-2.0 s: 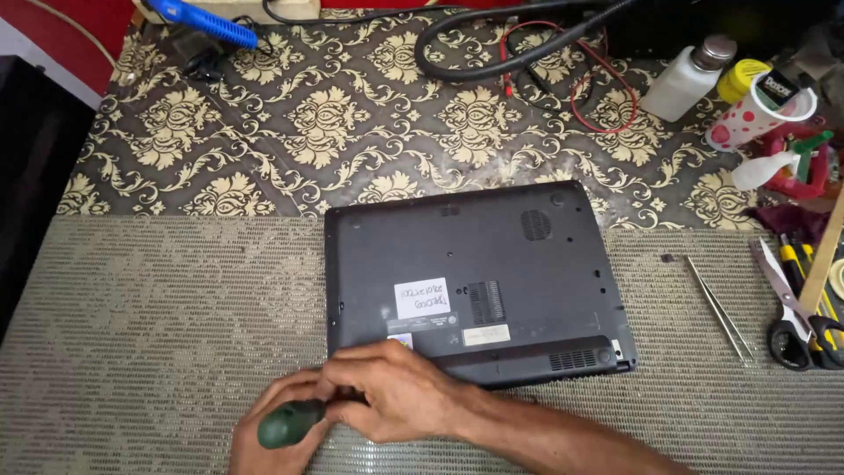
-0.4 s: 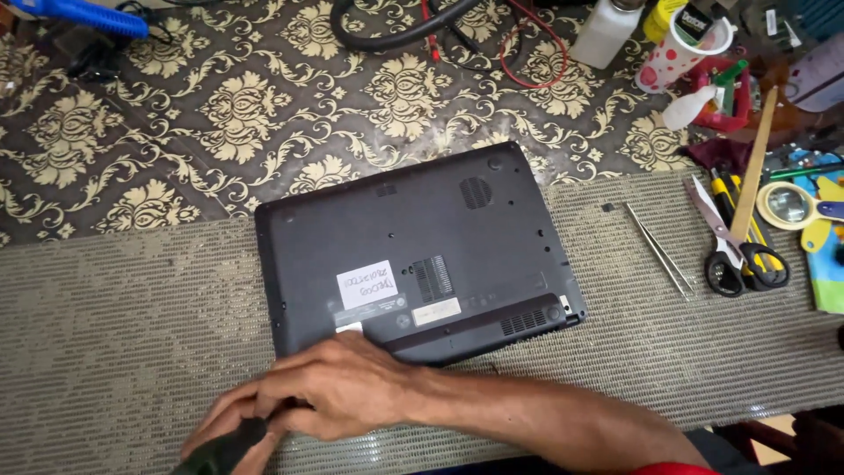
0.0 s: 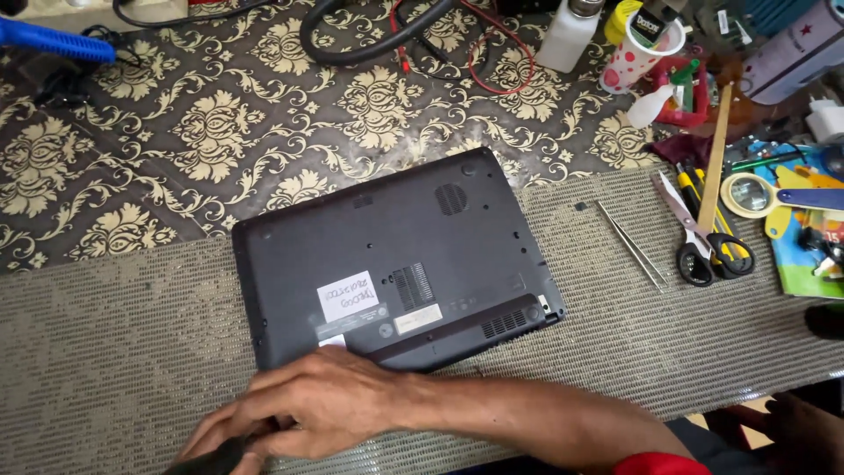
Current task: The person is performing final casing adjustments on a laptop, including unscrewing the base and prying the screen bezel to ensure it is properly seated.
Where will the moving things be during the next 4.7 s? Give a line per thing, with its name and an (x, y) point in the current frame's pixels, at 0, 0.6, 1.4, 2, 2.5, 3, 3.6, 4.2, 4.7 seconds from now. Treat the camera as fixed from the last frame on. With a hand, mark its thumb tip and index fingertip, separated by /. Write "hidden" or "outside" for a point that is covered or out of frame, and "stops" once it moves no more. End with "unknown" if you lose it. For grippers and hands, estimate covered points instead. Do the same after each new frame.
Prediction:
black Acer laptop: (396, 270) (396, 270) (396, 270) (396, 270) (396, 270) (396, 270) (400, 281) (360, 225) (366, 197)
green-handled screwdriver: (231, 453) (233, 448) (235, 443) (73, 371) outside outside stops
metal tweezers: (630, 244) (630, 244) (630, 244) (630, 244) (621, 242) (634, 243) (651, 244) stops
left hand: (233, 447)/(180, 468) (248, 411)/(214, 423) (235, 408)/(245, 407) (120, 431)/(121, 409) (19, 422)/(11, 421) (108, 357)/(114, 331) (255, 278)/(230, 259) (8, 215)/(115, 188) (60, 181)/(150, 175)
right hand: (254, 443)/(219, 429) (262, 442)/(228, 419) (262, 454)/(243, 420) (556, 265)/(551, 248) (627, 265)/(632, 239) unknown

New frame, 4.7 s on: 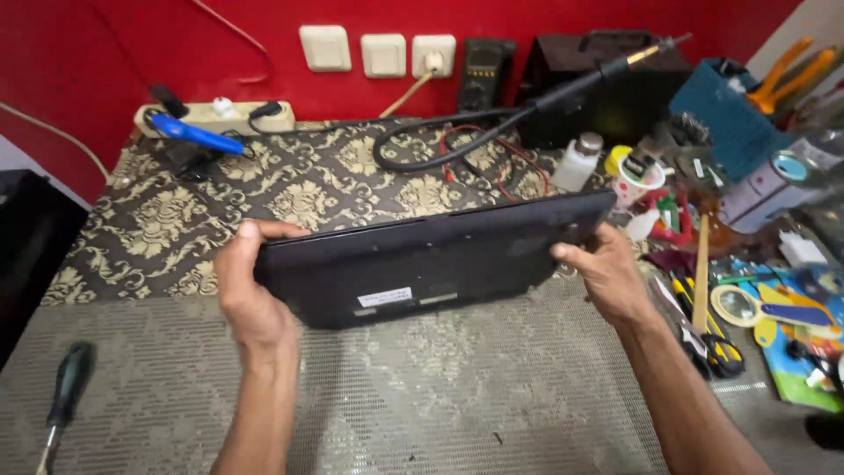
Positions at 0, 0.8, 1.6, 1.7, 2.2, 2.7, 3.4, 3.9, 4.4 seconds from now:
black Acer laptop: (429, 264) (413, 240) (425, 252) (425, 254) (427, 296) (437, 287) (437, 284) (441, 267) (437, 265)
left hand: (254, 230)/(297, 233) (289, 174)/(305, 187) (320, 178)/(278, 210) (319, 174)/(267, 206) (312, 161)/(286, 181) (400, 285)/(400, 245) (529, 359)/(547, 322) (535, 315)/(533, 279) (380, 323)/(360, 252)
right hand: (545, 248)/(555, 225) (529, 201)/(531, 142) (567, 261)/(579, 221) (572, 275)/(584, 242) (598, 386)/(603, 356) (611, 361)/(615, 331) (603, 357)/(610, 314) (567, 297)/(576, 272) (570, 292)/(578, 277)

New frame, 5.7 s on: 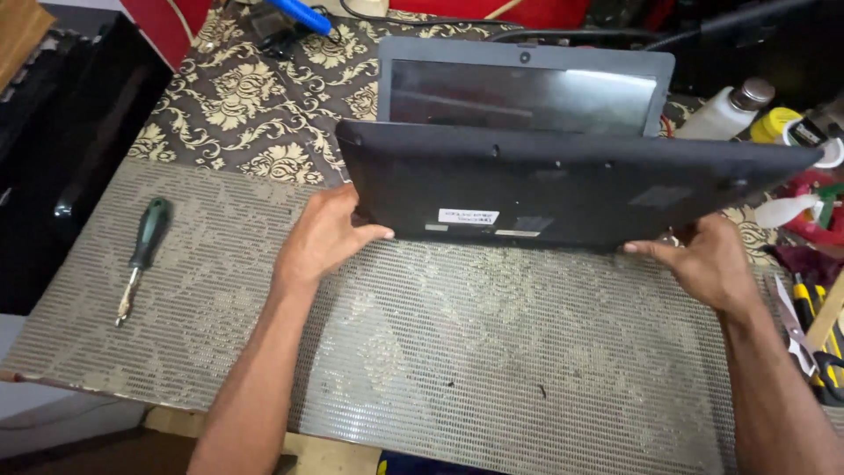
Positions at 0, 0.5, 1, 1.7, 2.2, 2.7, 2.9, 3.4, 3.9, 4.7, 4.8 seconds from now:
black Acer laptop: (527, 165) (513, 178) (570, 171) (569, 178) (572, 183) (537, 173) (537, 173) (564, 176) (579, 180) (550, 177) (551, 176)
green-handled screwdriver: (141, 257) (141, 257) (141, 257) (141, 257) (141, 257) (133, 243) (130, 251) (648, 292) outside outside outside
left hand: (393, 238)/(377, 200) (386, 228)/(374, 170) (479, 229)/(481, 188) (476, 217)/(478, 177) (510, 219)/(507, 182) (153, 239)/(123, 233) (135, 260)/(117, 249) (618, 321)/(638, 259) (843, 203)/outside (802, 181)/(813, 148) (803, 182)/(817, 152)
right hand: (629, 251)/(642, 216) (646, 255)/(660, 219) (759, 236)/(769, 216) (751, 225)/(758, 205) (693, 212)/(699, 186) (764, 196)/(775, 173) (766, 197)/(824, 180) outside/(776, 212) outside/(830, 209) outside outside

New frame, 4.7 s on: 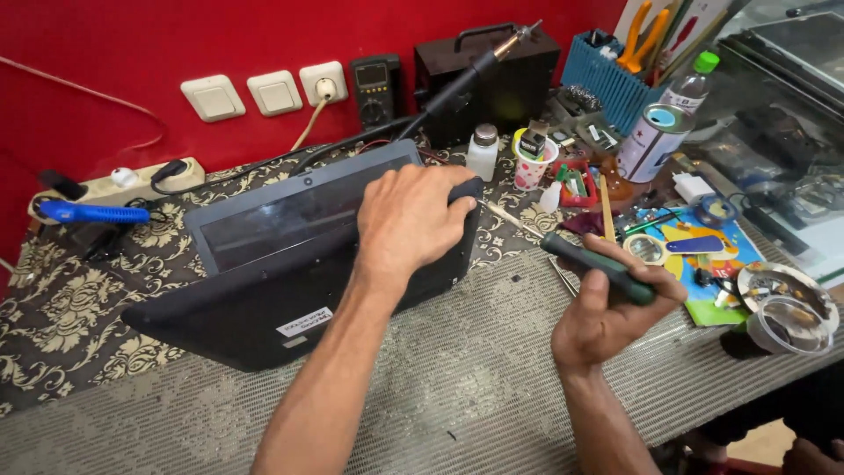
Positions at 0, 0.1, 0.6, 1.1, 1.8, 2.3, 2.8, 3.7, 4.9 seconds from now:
green-handled screwdriver: (574, 255) (572, 250) (576, 254) (564, 274) (551, 285) (547, 291) (548, 283) (546, 278) (543, 285)
left hand: (465, 202)/(469, 177) (465, 203)/(471, 178) (469, 206)/(475, 185) (474, 206)/(475, 184) (479, 208)/(476, 196) (480, 213)/(477, 195) (482, 222)/(481, 192) (488, 228)/(475, 198) (489, 236)/(481, 203)
right hand: (602, 276)/(642, 277) (596, 271)/(635, 275) (585, 273)/(621, 284) (584, 296)/(613, 307) (558, 311)/(583, 322) (537, 312)/(561, 269) (540, 303)/(546, 259) (538, 294)/(539, 260) (519, 305)/(530, 265)

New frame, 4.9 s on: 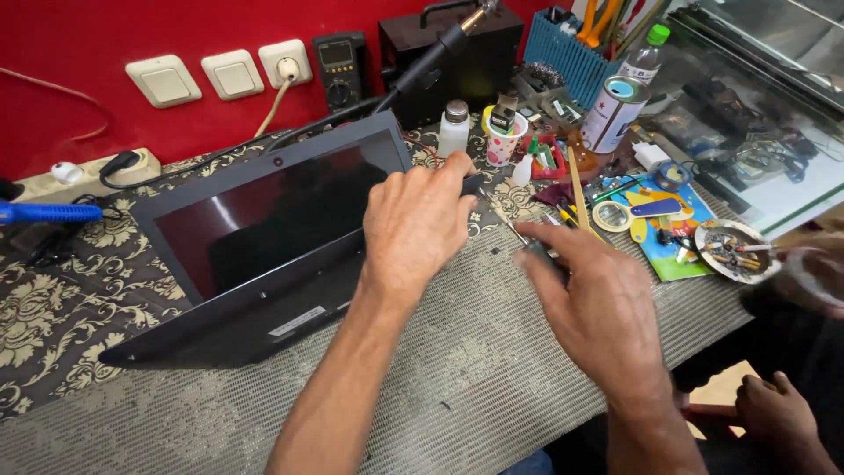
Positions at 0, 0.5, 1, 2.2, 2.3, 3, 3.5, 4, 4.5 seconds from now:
black Acer laptop: (290, 257) (291, 256) (297, 258) (307, 254) (300, 255) (343, 288) (359, 322) (369, 320) (347, 327)
green-handled screwdriver: (531, 245) (535, 250) (539, 244) (552, 263) (555, 261) (537, 267) stops
left hand: (474, 204)/(464, 172) (471, 204)/(459, 171) (462, 201)/(463, 173) (441, 198)/(465, 153) (414, 212)/(435, 179) (76, 315)/(87, 306) (111, 314)/(146, 354) (108, 265)/(131, 248) (134, 328)/(117, 310)
right hand: (510, 266)/(517, 228) (516, 264)/(523, 230) (528, 254)/(526, 224) (537, 272)/(538, 239) (539, 270)/(541, 244) (513, 297)/(506, 267) (546, 364)/(531, 341) (559, 356)/(554, 378) (520, 366)/(489, 331)

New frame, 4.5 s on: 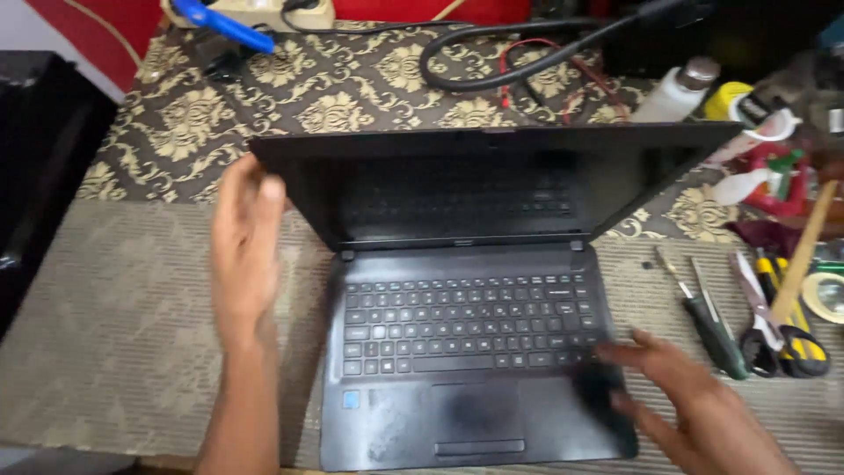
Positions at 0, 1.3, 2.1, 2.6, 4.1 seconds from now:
left hand: (273, 185)/(261, 158) (398, 302)/(420, 270) (471, 292)/(495, 273) (313, 278)/(313, 257) (309, 339)/(321, 340)
right hand: (617, 407)/(599, 352) (528, 306)/(501, 271) (523, 281)/(517, 269) (616, 264)/(604, 246) (599, 249)/(597, 250)

